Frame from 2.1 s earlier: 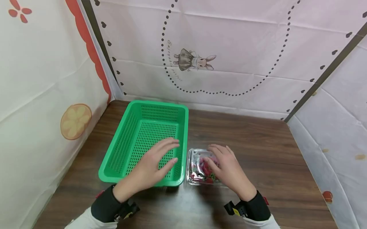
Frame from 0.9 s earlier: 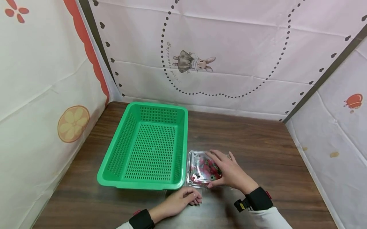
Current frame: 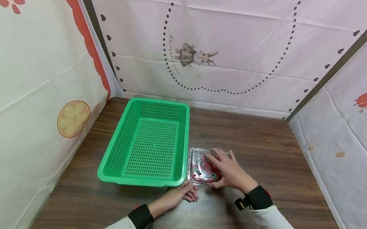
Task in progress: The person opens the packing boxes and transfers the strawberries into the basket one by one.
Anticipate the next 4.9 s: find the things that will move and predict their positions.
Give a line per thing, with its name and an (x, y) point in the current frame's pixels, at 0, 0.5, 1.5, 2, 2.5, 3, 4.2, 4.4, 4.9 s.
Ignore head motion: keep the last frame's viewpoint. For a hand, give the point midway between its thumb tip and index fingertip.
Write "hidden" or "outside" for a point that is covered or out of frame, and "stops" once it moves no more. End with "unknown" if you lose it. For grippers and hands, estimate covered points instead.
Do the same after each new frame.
clear plastic clamshell box: (209, 167) (209, 167) (209, 167) (209, 167) (209, 168) (209, 167) (213, 161) (212, 159) (213, 156)
right hand: (199, 168) (199, 168) (198, 168) (199, 167) (202, 165) (201, 165) (231, 141) (231, 141) (227, 144)

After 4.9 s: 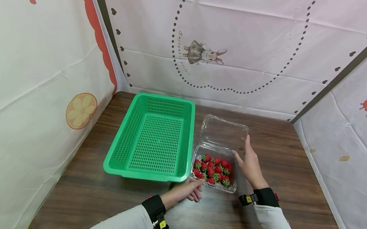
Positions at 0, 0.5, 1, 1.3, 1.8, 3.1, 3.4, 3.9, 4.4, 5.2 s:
left hand: (196, 185) (196, 185) (196, 185) (196, 185) (195, 185) (142, 141) (114, 131) (118, 135) stops
right hand: (232, 143) (229, 147) (226, 149) (225, 150) (224, 151) unknown

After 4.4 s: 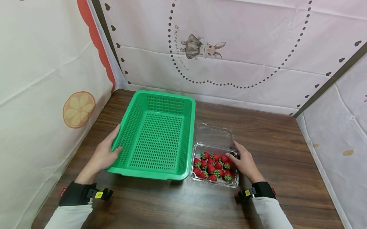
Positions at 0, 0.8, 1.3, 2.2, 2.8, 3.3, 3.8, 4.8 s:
red strawberry: (218, 165) (218, 165) (218, 165) (216, 165) (216, 164) (216, 159) (200, 148) (163, 135)
right hand: (222, 147) (222, 146) (213, 146) (203, 169) (204, 170) (206, 162) (193, 150) (157, 137)

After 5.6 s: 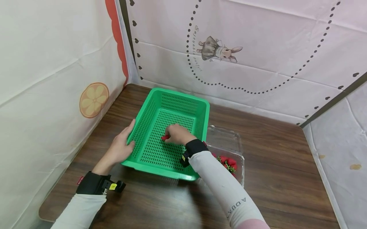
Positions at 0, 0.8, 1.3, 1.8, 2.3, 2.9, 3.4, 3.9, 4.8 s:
red strawberry: (165, 137) (161, 145) stops
right hand: (159, 141) (155, 145) (155, 141) (159, 133) (172, 133) (189, 139) (200, 146) (200, 155) (196, 161)

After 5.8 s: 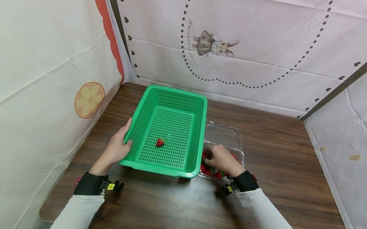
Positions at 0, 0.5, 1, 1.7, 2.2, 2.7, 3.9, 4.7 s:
red strawberry: (206, 155) (207, 153) (209, 149) (207, 144) (202, 142) (194, 140) (172, 137) (170, 140)
right hand: (196, 156) (199, 153) (200, 149) (198, 144) (193, 143) (185, 141) (163, 140) (161, 142)

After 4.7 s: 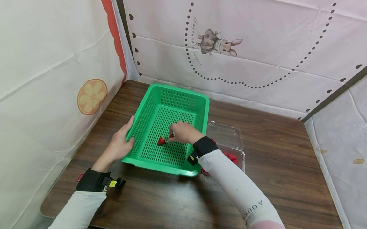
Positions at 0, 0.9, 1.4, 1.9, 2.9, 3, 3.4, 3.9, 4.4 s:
right hand: (163, 139) (167, 138) (164, 138) (164, 135) (185, 131) (189, 132) (199, 138) (198, 158) (198, 166)

